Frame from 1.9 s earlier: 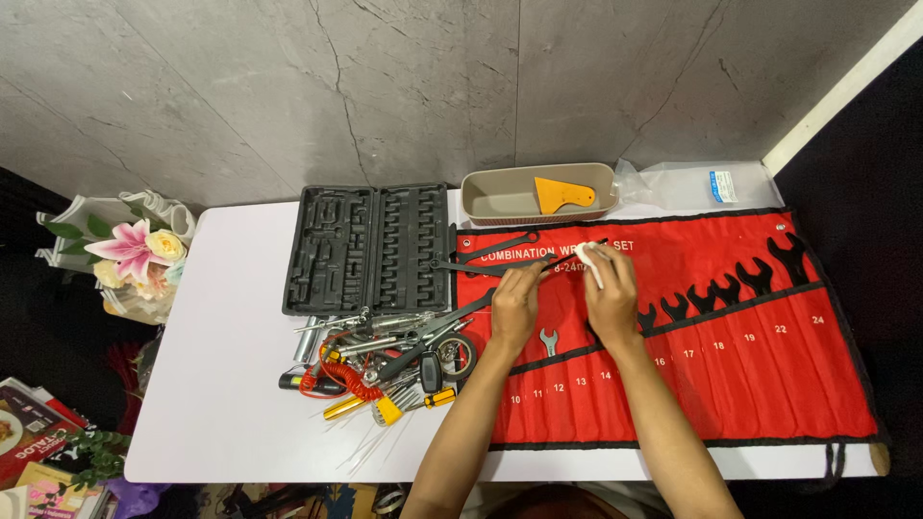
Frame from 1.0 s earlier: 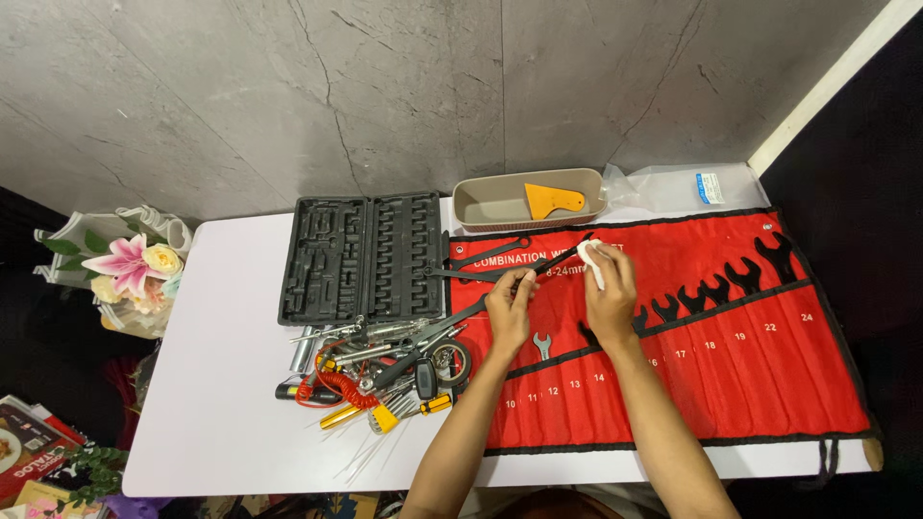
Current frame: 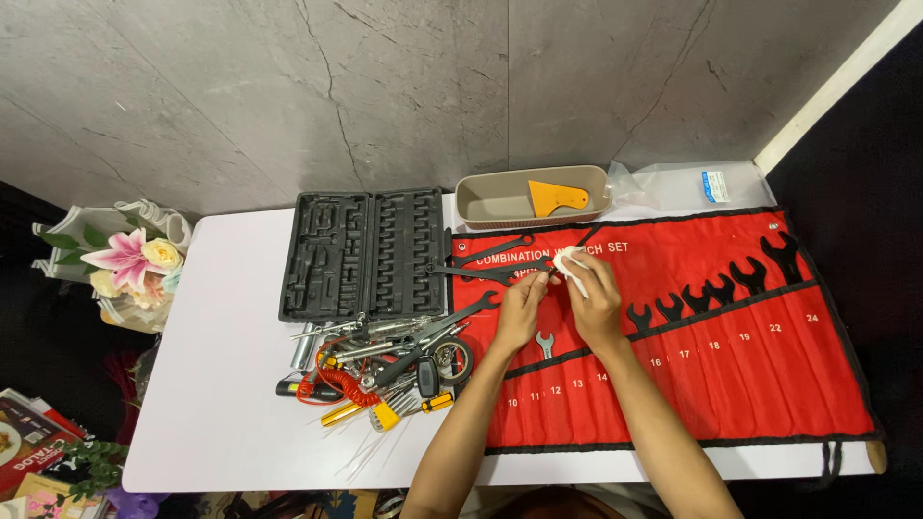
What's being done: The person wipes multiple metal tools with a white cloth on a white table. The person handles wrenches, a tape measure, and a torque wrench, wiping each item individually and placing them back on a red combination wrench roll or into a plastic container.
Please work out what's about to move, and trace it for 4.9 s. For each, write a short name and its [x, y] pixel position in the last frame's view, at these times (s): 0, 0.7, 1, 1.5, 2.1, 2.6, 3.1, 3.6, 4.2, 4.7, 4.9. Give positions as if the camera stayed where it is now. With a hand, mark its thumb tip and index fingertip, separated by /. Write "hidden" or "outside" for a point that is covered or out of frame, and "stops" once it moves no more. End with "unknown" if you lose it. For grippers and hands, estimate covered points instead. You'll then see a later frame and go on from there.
white cloth: [570, 267] [579, 262] [571, 264] [592, 266] [567, 289] [540, 322] [576, 283] [612, 264] [622, 257] [556, 271] [609, 252]
small black combination wrench: [571, 254] [566, 253] [565, 251] [574, 255] [556, 276] [510, 278] [527, 261] [563, 258] [561, 253] [561, 256] [568, 258]
left hand: [544, 276]/[555, 284] [540, 273]/[553, 287] [538, 272]/[549, 290] [545, 276]/[556, 293] [536, 271]/[546, 272] [502, 260]/[507, 263] [501, 255]/[506, 264] [527, 268]/[524, 265] [531, 274]/[531, 266] [532, 280]/[535, 269] [542, 279]/[541, 271]
right hand: [570, 275]/[566, 258] [579, 265]/[578, 250] [575, 272]/[571, 256] [594, 252]/[588, 244] [560, 276]/[554, 278] [523, 317]/[527, 323] [573, 268]/[564, 269] [619, 245]/[605, 246] [619, 247]/[636, 229] [562, 283]/[551, 264] [607, 259]/[604, 241]

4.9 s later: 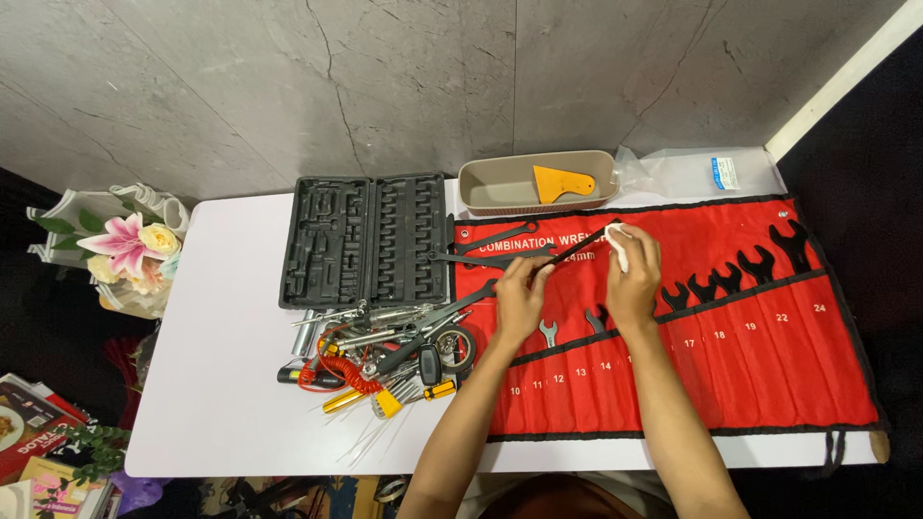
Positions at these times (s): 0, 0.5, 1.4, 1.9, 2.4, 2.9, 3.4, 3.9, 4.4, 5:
white cloth: [617, 242] [579, 256] [624, 251] [604, 261] [582, 275] [617, 252] [598, 258] [596, 263] stops
small black combination wrench: [575, 248] [573, 238] [588, 253] [582, 248] [578, 248] [549, 251] [499, 319] [500, 328] [506, 348] [507, 353]
left hand: [548, 269]/[547, 261] [544, 265]/[548, 261] [560, 276]/[563, 269] [557, 274]/[559, 266] [554, 273]/[555, 265] [510, 266]/[512, 264] [492, 279]/[477, 293] [505, 292]/[493, 272] [510, 323]/[505, 317] [495, 304]/[486, 292]
right hand: [615, 249]/[613, 231] [579, 264]/[572, 247] [626, 237]/[628, 230] [597, 245]/[597, 241] [571, 261]/[572, 257] [616, 239]/[617, 235] [593, 247]/[595, 240] [589, 252]/[589, 244] stops

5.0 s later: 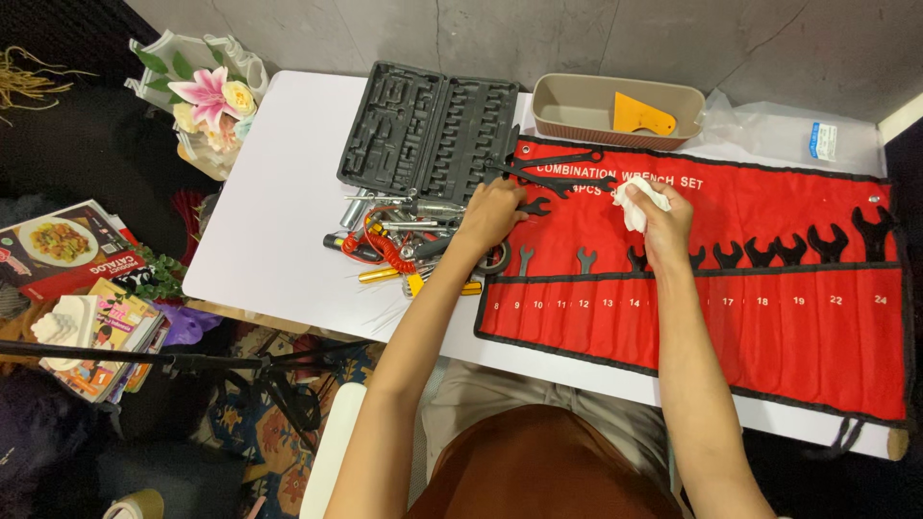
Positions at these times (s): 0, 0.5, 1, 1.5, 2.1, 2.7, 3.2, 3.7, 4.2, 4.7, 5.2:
white cloth: [637, 202] [627, 202] [632, 185] [629, 178] [580, 199] [596, 190] [599, 200] [584, 201] [615, 180] [629, 184] [688, 181]
larger black combination wrench: [495, 218] [555, 166] [597, 209] [594, 213] [570, 180] [564, 162] [571, 161] [577, 139] [629, 147] [633, 163] [642, 175]
left hand: [526, 218]/[520, 205] [569, 149]/[571, 142] [605, 187]/[617, 185] [602, 197]/[616, 191] [562, 158]/[563, 155] [541, 151]/[540, 152] [555, 156]/[557, 140] [579, 174]/[586, 162] [594, 182]/[612, 183] [599, 191]/[614, 193] [604, 199]/[619, 200]
right hand: [633, 188]/[635, 182] [626, 189]/[627, 180] [626, 183]/[632, 164] [628, 185]/[628, 163] [574, 208]/[570, 191] [590, 199]/[593, 181] [597, 200]/[596, 188] [583, 208]/[585, 186] [613, 193]/[611, 169] [627, 187]/[627, 168] [687, 178]/[694, 157]

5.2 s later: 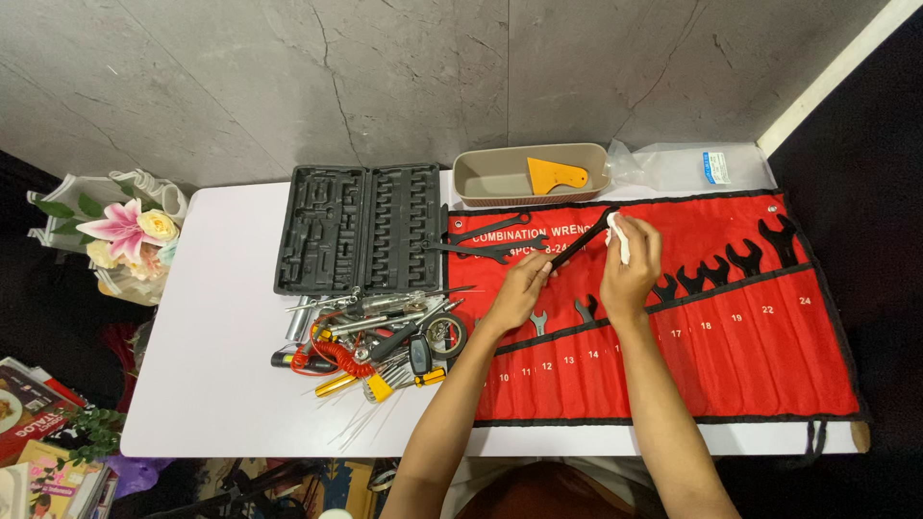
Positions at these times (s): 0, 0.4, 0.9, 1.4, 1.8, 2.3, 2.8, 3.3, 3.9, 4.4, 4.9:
white cloth: [619, 236] [613, 236] [560, 258] [620, 234] [559, 256] [600, 246] [590, 251] [569, 261] [542, 293] [534, 293] [541, 274]
larger black combination wrench: [577, 245] [576, 247] [566, 234] [576, 248] [563, 233] [571, 243] [578, 237] [571, 219] [521, 257] [504, 251] [506, 240]
left hand: [548, 265]/[562, 261] [550, 266]/[558, 260] [545, 261]/[548, 247] [552, 269]/[562, 258] [538, 257]/[548, 255] [547, 261]/[565, 262] [556, 265]/[563, 267] [552, 265]/[555, 262] [529, 249]/[522, 263] [507, 242]/[510, 242] [500, 237]/[502, 236]
right hand: [617, 233]/[618, 215] [610, 233]/[613, 216] [560, 260]/[553, 242] [617, 229]/[621, 214] [557, 258]/[553, 241] [605, 229]/[599, 223] [587, 233]/[579, 238] [561, 245]/[556, 249] [523, 288]/[528, 294] [519, 292]/[524, 291] [534, 268]/[533, 264]

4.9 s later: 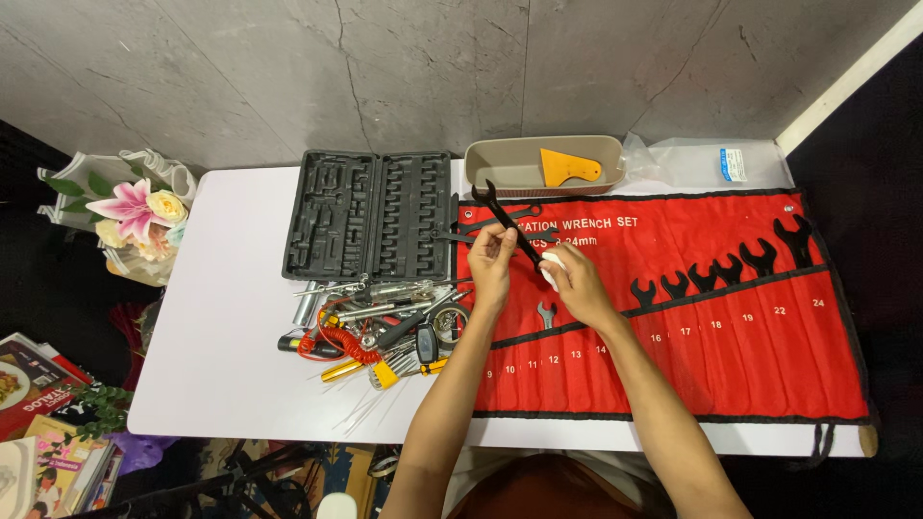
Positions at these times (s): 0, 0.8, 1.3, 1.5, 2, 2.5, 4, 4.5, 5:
white cloth: [551, 270] [547, 265] [549, 259] [557, 253] [610, 238] [613, 237] [563, 252] [615, 237] [603, 239]
larger black combination wrench: [516, 234] [505, 224] [527, 218] [554, 223] [577, 255] [577, 252] [563, 234] [576, 245] [573, 244]
left hand: [511, 231]/[513, 229] [520, 233]/[531, 220] [524, 237]/[534, 218] [539, 248]/[553, 232] [561, 265]/[578, 255] [559, 264]/[576, 253] [551, 259]/[556, 237] [559, 265]/[568, 246] [555, 264]/[564, 245]
right hand: [544, 263]/[543, 259] [542, 264]/[546, 252] [551, 266]/[547, 250] [557, 260]/[551, 242] [609, 240]/[611, 222] [610, 238]/[614, 220] [564, 261]/[560, 246] [616, 237]/[614, 220] [602, 239]/[601, 222]

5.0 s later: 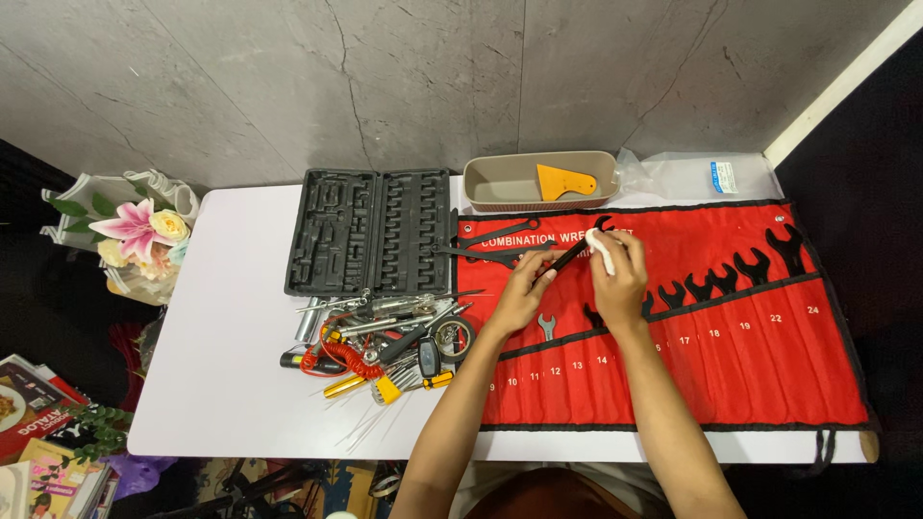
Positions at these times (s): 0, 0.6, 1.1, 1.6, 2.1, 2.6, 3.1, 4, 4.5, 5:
white cloth: [600, 248] [580, 257] [588, 260] [557, 289] [559, 297] [640, 255] [609, 242] [557, 262] [639, 238] [677, 265]
larger black combination wrench: [571, 254] [563, 246] [572, 253] [544, 297] [512, 271] [581, 259] [557, 243] [572, 246] [569, 250] [582, 259]
left hand: [554, 273]/[562, 255] [547, 266]/[554, 247] [564, 280]/[565, 254] [543, 259]/[535, 274] [488, 239]/[492, 256] [552, 272]/[546, 263] [528, 259]/[530, 249] [540, 262]/[540, 251] [539, 265]/[540, 257] [551, 250]/[540, 236]
right hand: [599, 248]/[598, 232] [579, 258]/[578, 242] [582, 247]/[577, 243] [544, 278]/[537, 281] [540, 306]/[542, 306] [639, 230]/[634, 233] [612, 248]/[618, 220] [561, 270]/[556, 247] [637, 241]/[640, 222] [676, 258]/[675, 244]

